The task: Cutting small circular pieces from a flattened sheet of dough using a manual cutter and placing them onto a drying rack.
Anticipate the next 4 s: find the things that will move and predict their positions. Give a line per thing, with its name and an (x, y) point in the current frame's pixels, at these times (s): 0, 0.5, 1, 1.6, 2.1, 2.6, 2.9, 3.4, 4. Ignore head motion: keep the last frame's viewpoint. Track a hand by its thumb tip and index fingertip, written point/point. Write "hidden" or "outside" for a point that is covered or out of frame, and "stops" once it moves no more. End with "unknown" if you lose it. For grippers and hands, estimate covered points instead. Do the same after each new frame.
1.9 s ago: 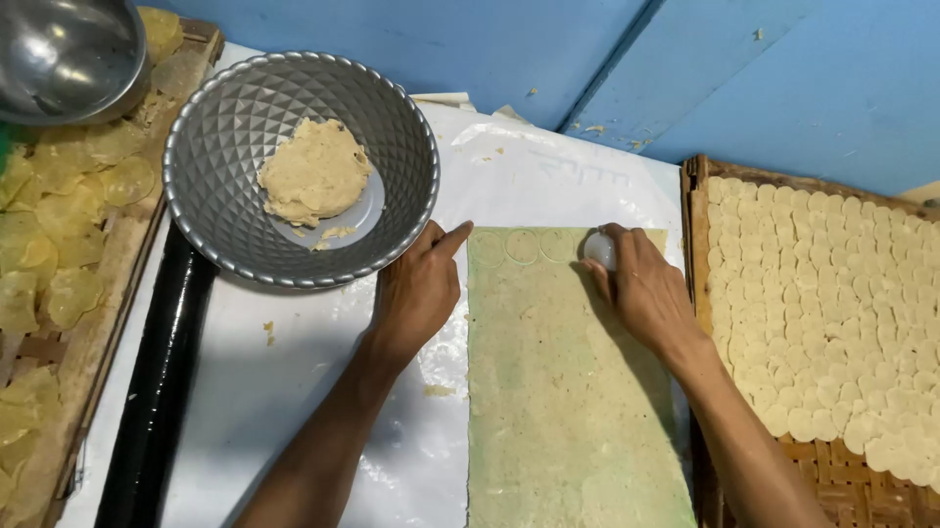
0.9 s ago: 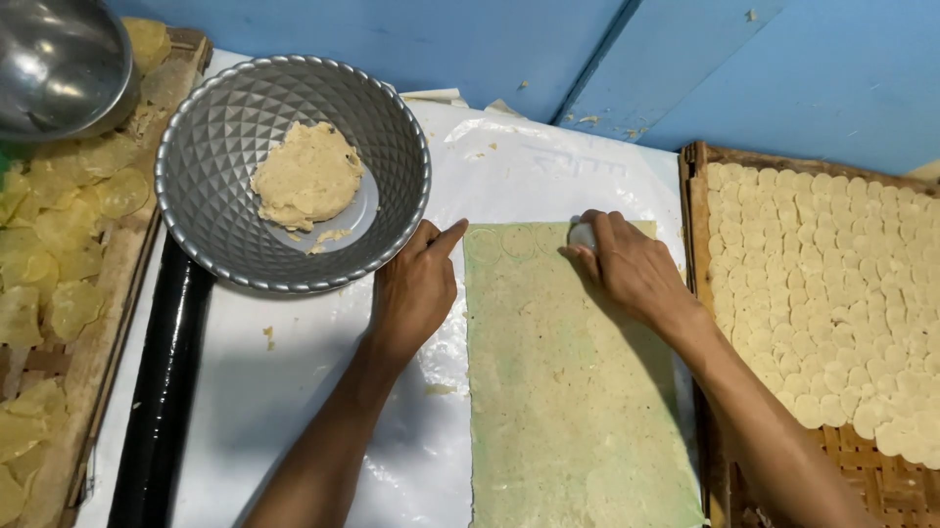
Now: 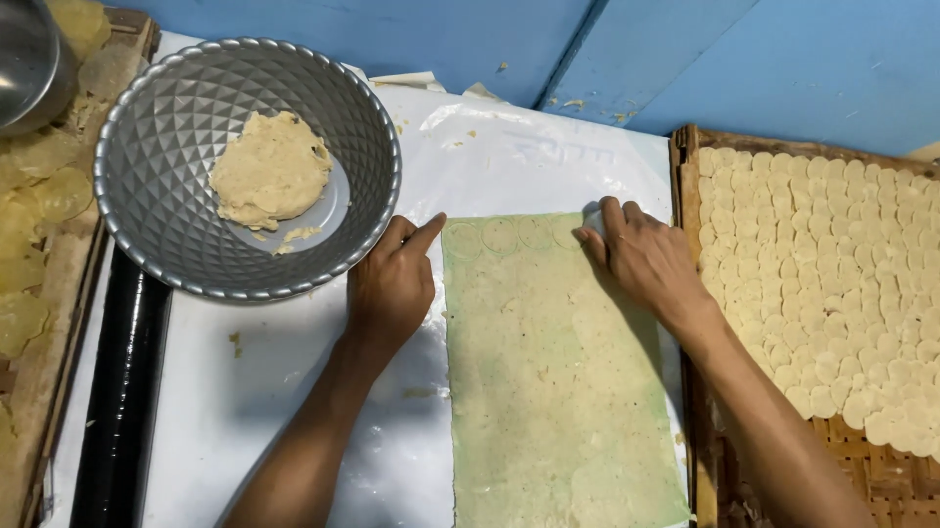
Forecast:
small white round dough cutter: (595, 221) (664, 218) (631, 214) (640, 210) (462, 272) (451, 264) (458, 270) (498, 268) (493, 264)
right hand: (581, 230)/(608, 217) (646, 219)/(674, 201) (613, 220)/(643, 211) (625, 210)/(649, 203) (451, 294)/(469, 252) (447, 283)/(467, 250) (449, 285)/(465, 250) (488, 289)/(503, 250) (484, 282)/(501, 249)

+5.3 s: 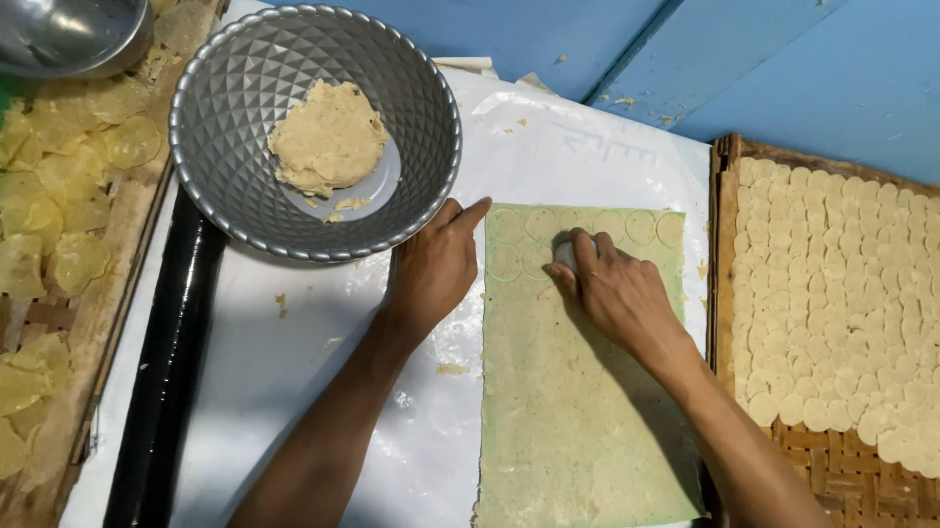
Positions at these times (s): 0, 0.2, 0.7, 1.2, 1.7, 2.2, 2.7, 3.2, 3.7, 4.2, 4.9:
small white round dough cutter: (566, 254) (581, 256) (600, 262) (595, 257) (642, 267) (633, 254) (639, 257) (671, 266) (665, 258) (695, 267) (543, 274)
green mat with flattened dough sheet: (586, 361) (586, 361) (586, 361) (586, 361) (586, 361) (586, 361) (586, 361) (586, 361) (586, 361) (588, 358) (586, 336)
right hand: (553, 264)/(575, 239) (571, 270)/(585, 242) (588, 274)/(609, 247) (583, 265)/(606, 247) (630, 277)/(652, 252) (617, 265)/(643, 251) (624, 269)/(640, 248) (653, 275)/(680, 252) (652, 267)/(674, 254) (697, 239)/(699, 242) (533, 293)/(558, 256)

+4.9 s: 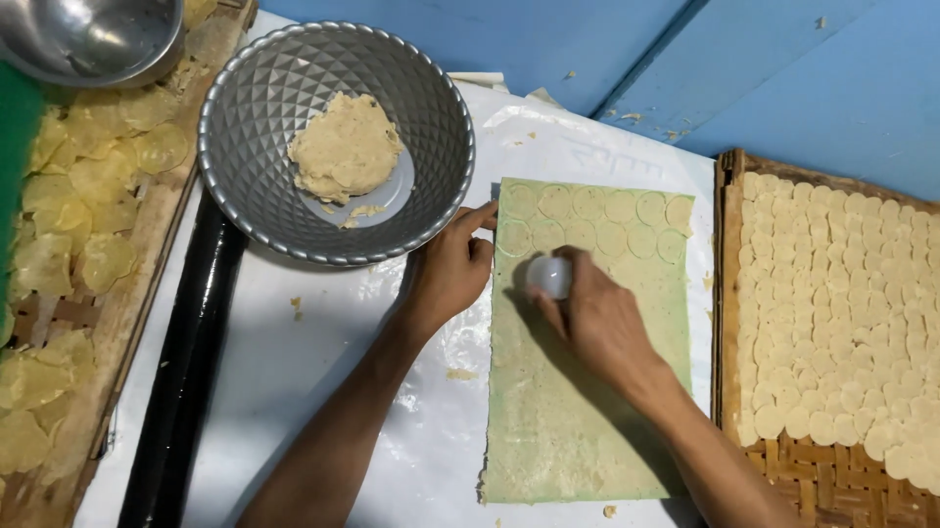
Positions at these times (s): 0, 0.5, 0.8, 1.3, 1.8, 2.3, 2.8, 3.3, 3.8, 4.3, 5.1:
small white round dough cutter: (548, 276) (511, 270) (507, 267) (558, 274) (544, 272) (539, 269) (591, 276) (573, 269) (571, 270) (622, 276) (606, 271)
right hand: (538, 294)/(563, 258) (500, 282)/(533, 261) (497, 285)/(527, 259) (547, 286)/(572, 258) (531, 283)/(561, 258) (529, 282)/(553, 259) (577, 287)/(601, 259) (556, 278)/(586, 259) (560, 282)/(582, 258) (611, 292)/(630, 261) (594, 281)/(618, 266)

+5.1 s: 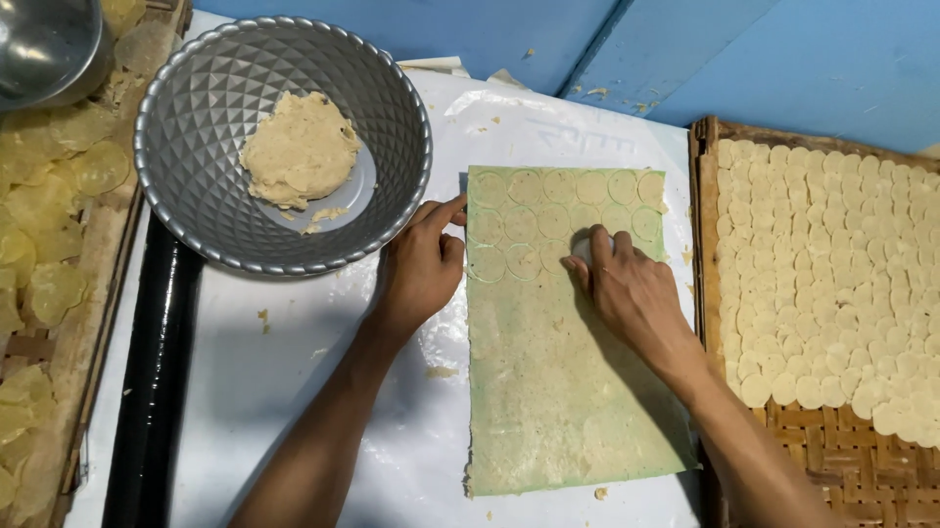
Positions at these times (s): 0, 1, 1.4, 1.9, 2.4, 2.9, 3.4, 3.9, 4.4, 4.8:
small white round dough cutter: (585, 251) (621, 255) (615, 245) (614, 244) (659, 258) (646, 245) (645, 244) (672, 221) (657, 190) (497, 278)
green mat with flattened dough sheet: (571, 324) (571, 324) (571, 324) (571, 324) (571, 324) (571, 324) (571, 324) (579, 325) (576, 298) (572, 298)
right hand: (573, 262)/(597, 244) (608, 266)/(627, 243) (600, 253)/(624, 247) (600, 255)/(624, 247) (645, 271)/(670, 243) (635, 259)/(658, 246) (633, 255)/(656, 247) (681, 198)/(670, 204) (654, 176)/(694, 148) (487, 295)/(508, 261)

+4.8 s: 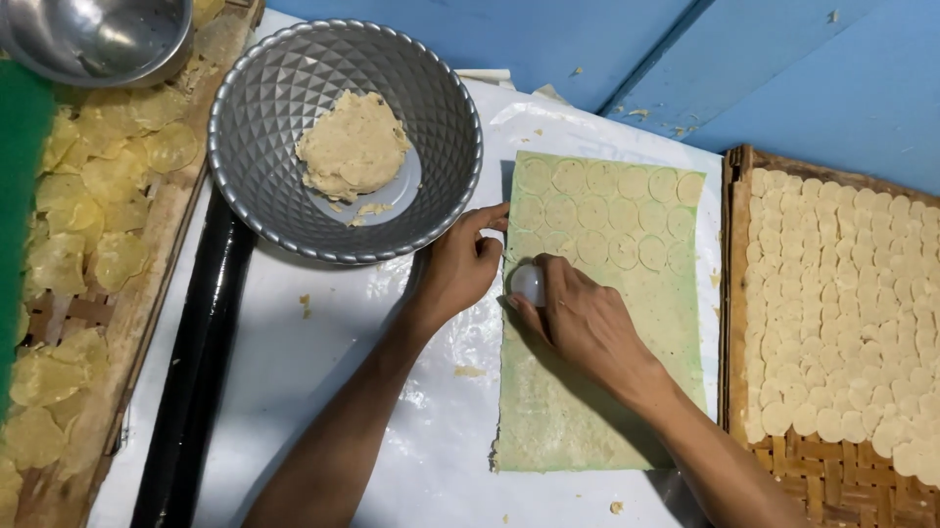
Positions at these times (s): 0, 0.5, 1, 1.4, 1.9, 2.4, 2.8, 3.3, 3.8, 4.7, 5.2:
small white round dough cutter: (529, 283) (513, 281) (546, 285) (554, 314) (560, 299) (575, 294) (532, 288) (502, 279) (502, 279) (538, 273) (539, 270)
left hand: (487, 244)/(508, 205) (485, 246)/(508, 207) (481, 242)/(501, 207) (538, 252)/(541, 233) (526, 236)/(537, 226) (396, 173)/(413, 150) (480, 220)/(504, 211) (468, 208)/(474, 196) (469, 211)/(476, 200) stops
right hand: (518, 298)/(540, 267) (505, 299)/(532, 273) (533, 295)/(539, 246) (562, 308)/(540, 243) (548, 310)/(573, 230) (557, 308)/(585, 279) (526, 305)/(542, 266) (493, 298)/(513, 265) (496, 295)/(511, 264) (528, 281)/(552, 265) (523, 284)/(551, 262)

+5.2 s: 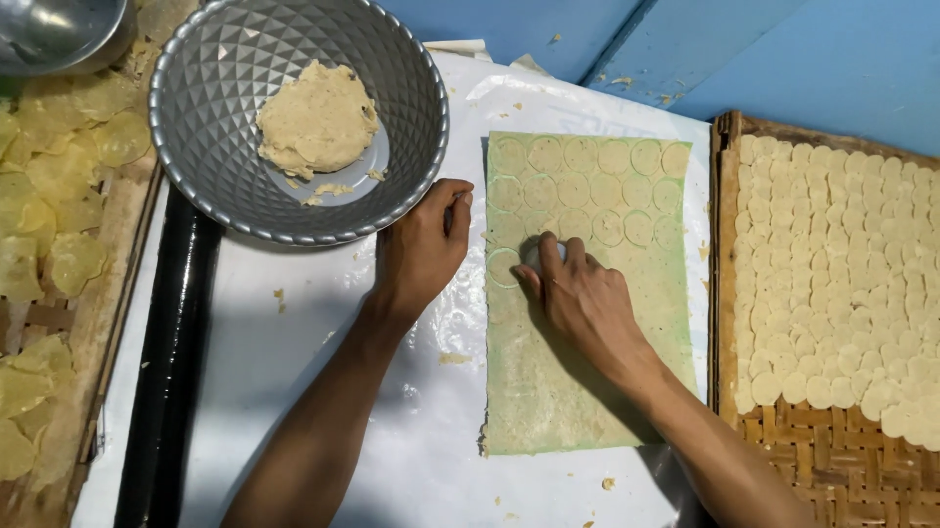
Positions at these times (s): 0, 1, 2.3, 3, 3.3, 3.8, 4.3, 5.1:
small white round dough cutter: (536, 255) (576, 257) (610, 254) (627, 262) (650, 270) (637, 259) (687, 259) (667, 259)
right hand: (521, 270)/(548, 246) (561, 264)/(592, 250) (596, 263)/(623, 250) (616, 276)/(632, 251) (636, 286)/(659, 258) (623, 269)/(647, 260) (678, 264)/(695, 250) (656, 271)/(676, 261)

